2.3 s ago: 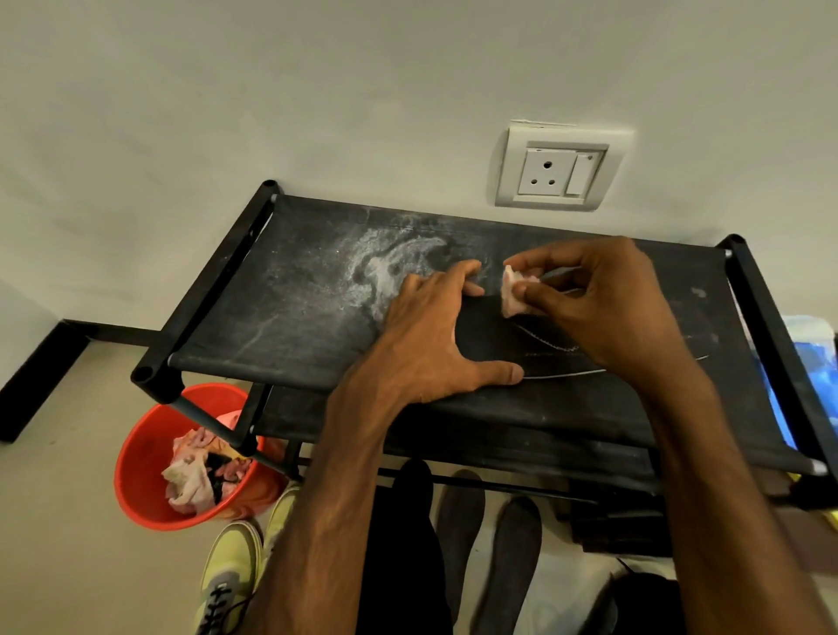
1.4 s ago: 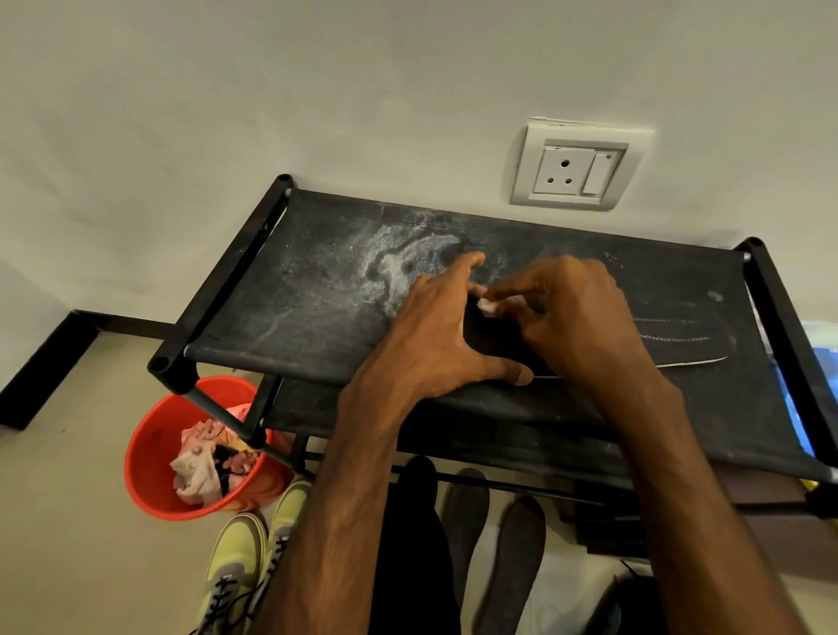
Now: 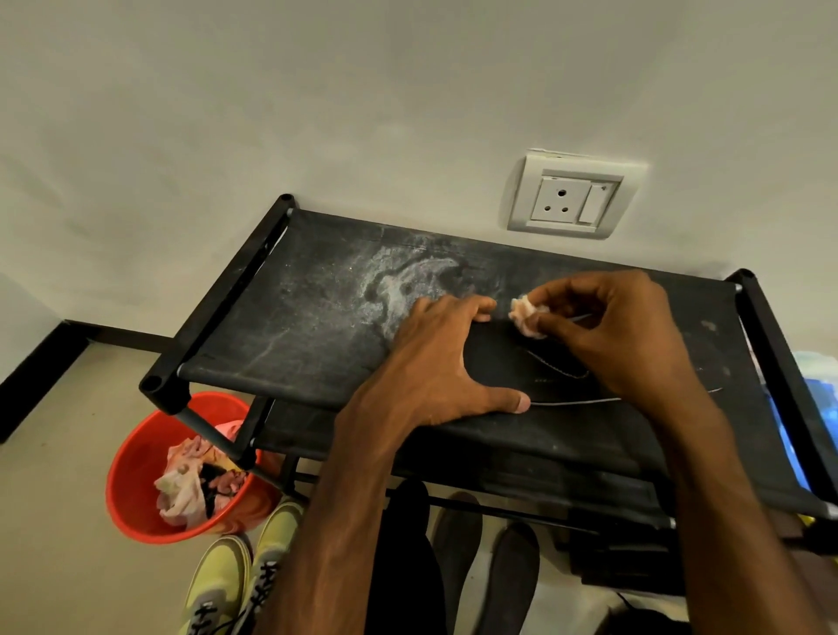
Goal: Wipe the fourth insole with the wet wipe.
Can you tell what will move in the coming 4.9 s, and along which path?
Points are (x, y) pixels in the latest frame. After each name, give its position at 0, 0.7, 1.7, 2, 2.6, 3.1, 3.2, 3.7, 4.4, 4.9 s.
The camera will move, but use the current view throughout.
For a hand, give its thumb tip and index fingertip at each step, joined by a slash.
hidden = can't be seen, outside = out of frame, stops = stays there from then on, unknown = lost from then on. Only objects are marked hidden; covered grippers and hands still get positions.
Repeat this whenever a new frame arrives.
black insole with white edge: (555, 363) (555, 364) (553, 365) (542, 356) (547, 354) (553, 345) stops
crumpled wet wipe: (528, 316) (541, 393) (535, 384) (579, 339) (600, 346) (574, 379) (576, 377) (564, 387) (576, 362) (552, 357)
left hand: (530, 404)/(496, 303) (527, 405)/(497, 304) (529, 406)/(506, 308) (529, 404)/(500, 304) (554, 406)/(522, 306) (554, 406)/(532, 301) (554, 407)/(534, 302) (552, 405)/(536, 306) (559, 409)/(538, 308) (548, 405)/(534, 310)
right hand: (532, 321)/(530, 297) (546, 400)/(529, 383) (541, 386)/(527, 371) (587, 348)/(580, 324) (593, 346)/(587, 333) (555, 378)/(548, 363) (565, 374)/(557, 360) (544, 381)/(535, 374) (556, 350)/(549, 345) (532, 347)/(524, 343)

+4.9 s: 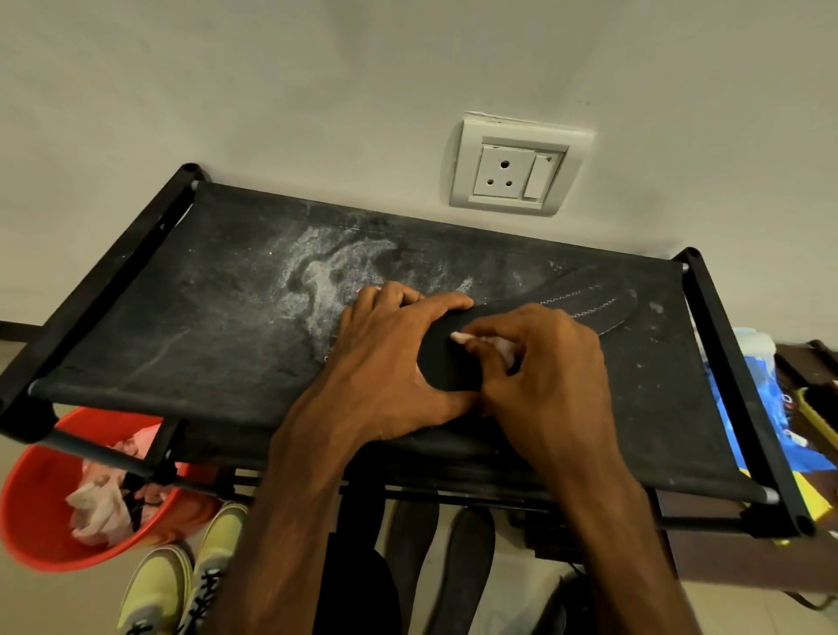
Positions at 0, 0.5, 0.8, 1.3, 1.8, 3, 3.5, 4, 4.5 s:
black insole with white edge: (495, 339) (493, 340) (488, 346) (489, 347) (488, 347) (490, 350) (497, 352) (490, 352) (485, 355)
crumpled wet wipe: (492, 347) (478, 333) (504, 309) (506, 309) (482, 340) (563, 332) (546, 369) (537, 379) (507, 322)
left hand: (486, 401)/(474, 295) (493, 408)/(465, 304) (495, 408)/(463, 304) (497, 408)/(463, 304) (497, 407)/(462, 301) (493, 408)/(468, 295) (523, 397)/(493, 295) (519, 402)/(490, 304) (514, 401)/(487, 304)
right hand: (471, 337)/(463, 332) (469, 329)/(451, 311) (492, 304)/(481, 289) (493, 303)/(484, 288) (462, 339)/(456, 324) (552, 335)/(542, 317) (530, 373)/(523, 357) (521, 369)/(522, 374) (496, 318)/(495, 315)

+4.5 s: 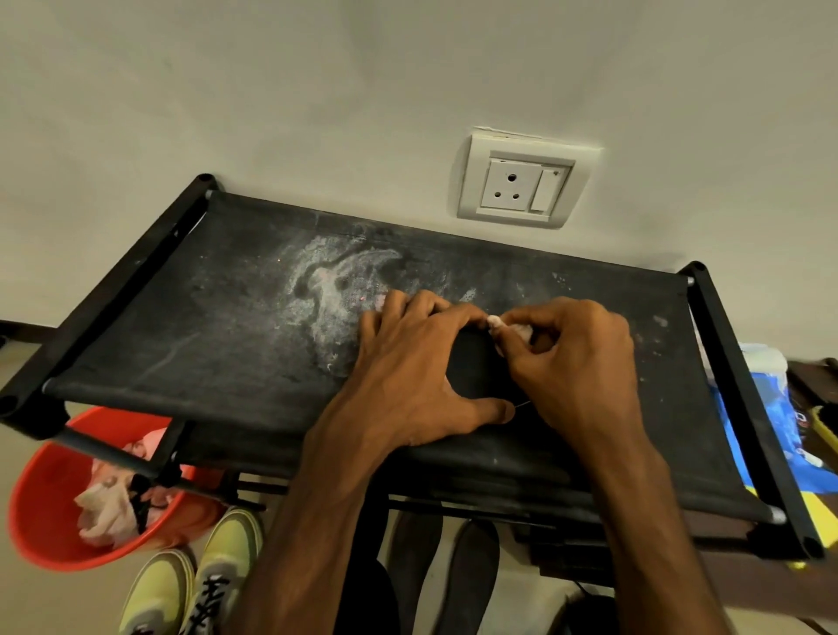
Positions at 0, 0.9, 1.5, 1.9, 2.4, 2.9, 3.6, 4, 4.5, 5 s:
black insole with white edge: (490, 365) (492, 368) (491, 367) (487, 366) (488, 367) (487, 366) (460, 366) (463, 373) stops
crumpled wet wipe: (512, 333) (523, 332) (513, 334) (518, 389) (482, 380) (481, 369) (542, 378) (522, 397) (514, 354) (524, 342)
right hand: (501, 329)/(500, 326) (504, 317)/(506, 316) (492, 326)/(497, 317) (491, 384)/(498, 384) (464, 378)/(465, 383) (456, 361)/(456, 360) (522, 366)/(520, 366) (512, 387)/(502, 387) (502, 349)/(495, 342) (514, 333)/(508, 328)

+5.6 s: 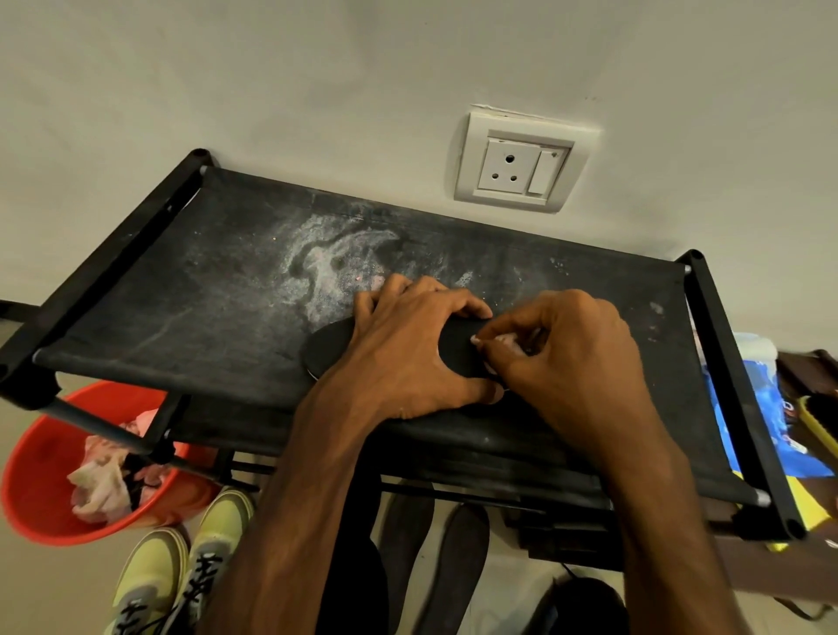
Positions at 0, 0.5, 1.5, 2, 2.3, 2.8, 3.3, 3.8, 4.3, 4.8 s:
black insole with white edge: (458, 355) (457, 354) (456, 353) (442, 344) stops
crumpled wet wipe: (499, 344) (526, 389) (562, 375) (616, 326) (607, 329) (586, 337) (583, 331) (577, 357) (559, 322) (574, 359)
left hand: (508, 388)/(492, 307) (509, 387)/(493, 304) (509, 385)/(492, 300) (531, 382)/(511, 293) (528, 382)/(509, 304) stops
right hand: (482, 339)/(477, 330) (506, 380)/(497, 372) (541, 362)/(550, 365) (606, 310)/(600, 299) (593, 327)/(590, 308) (571, 331)/(569, 325) (567, 326)/(562, 325) (559, 354)/(554, 350) (541, 319)/(539, 313) (547, 359)/(544, 357)

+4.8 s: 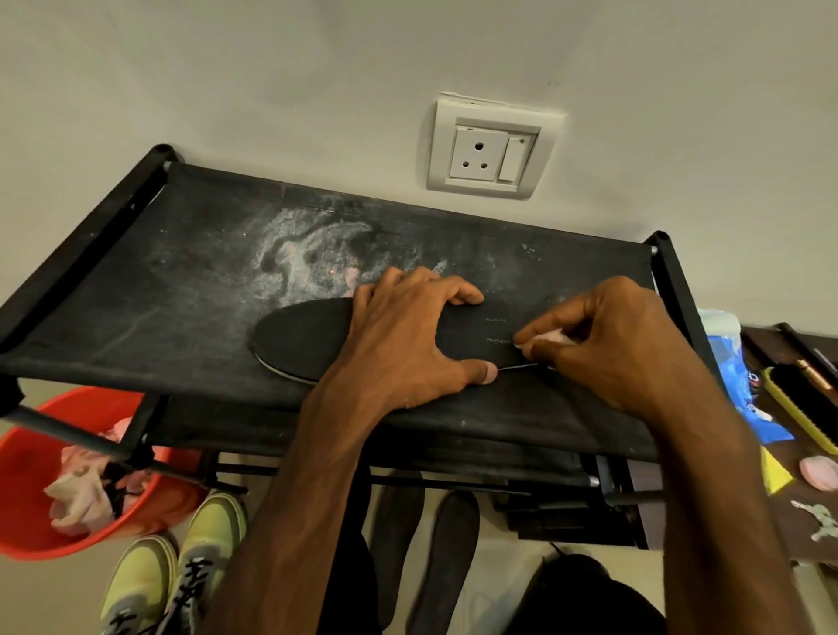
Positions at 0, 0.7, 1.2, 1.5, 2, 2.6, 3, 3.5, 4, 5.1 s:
crumpled wet wipe: (547, 340) (516, 309) (519, 321) (508, 305) (513, 335) (496, 301) (514, 307) (572, 308) (559, 310) (496, 346)
left hand: (501, 368)/(482, 292) (502, 368)/(484, 290) (501, 368)/(484, 290) (501, 370)/(483, 287) (502, 368)/(485, 290) (501, 365)/(478, 285) (501, 369)/(482, 291) (505, 365)/(479, 288) (422, 380)/(393, 289) (424, 379)/(391, 288)
right hand: (522, 342)/(519, 340) (502, 306)/(490, 300) (501, 324)/(490, 321) (490, 304)/(482, 294) (490, 344)/(484, 334) (482, 299)/(477, 288) (508, 307)/(497, 298) (569, 304)/(557, 287) (562, 313)/(542, 296) (514, 359)/(482, 336)

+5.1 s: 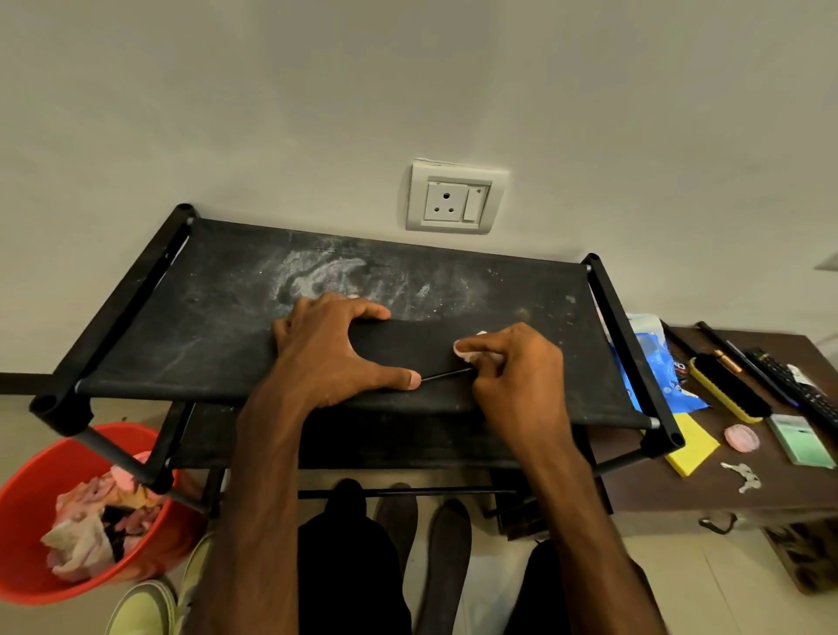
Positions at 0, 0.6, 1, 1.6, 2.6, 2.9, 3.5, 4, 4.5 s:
black insole with white edge: (412, 347) (409, 349) (387, 346) (386, 345) (390, 344) (387, 346) (390, 347) stops
crumpled wet wipe: (474, 350) (450, 362) (456, 356) (445, 309) (399, 365) (388, 320) (385, 340) (363, 355) (331, 328)
left hand: (422, 377)/(388, 310) (419, 379)/(387, 310) (356, 383)/(314, 308) (378, 376)/(341, 303) (380, 378)/(341, 302) (379, 377)/(340, 303) (358, 384)/(328, 305) (357, 382)/(311, 290) (344, 382)/(305, 294)
right hand: (489, 359)/(462, 342) (463, 373)/(438, 356) (468, 368)/(442, 349) (459, 318)/(433, 305) (413, 371)/(376, 371) (403, 326)/(372, 319) (391, 343)/(360, 339) (371, 362)/(337, 358) (343, 335)/(306, 324)

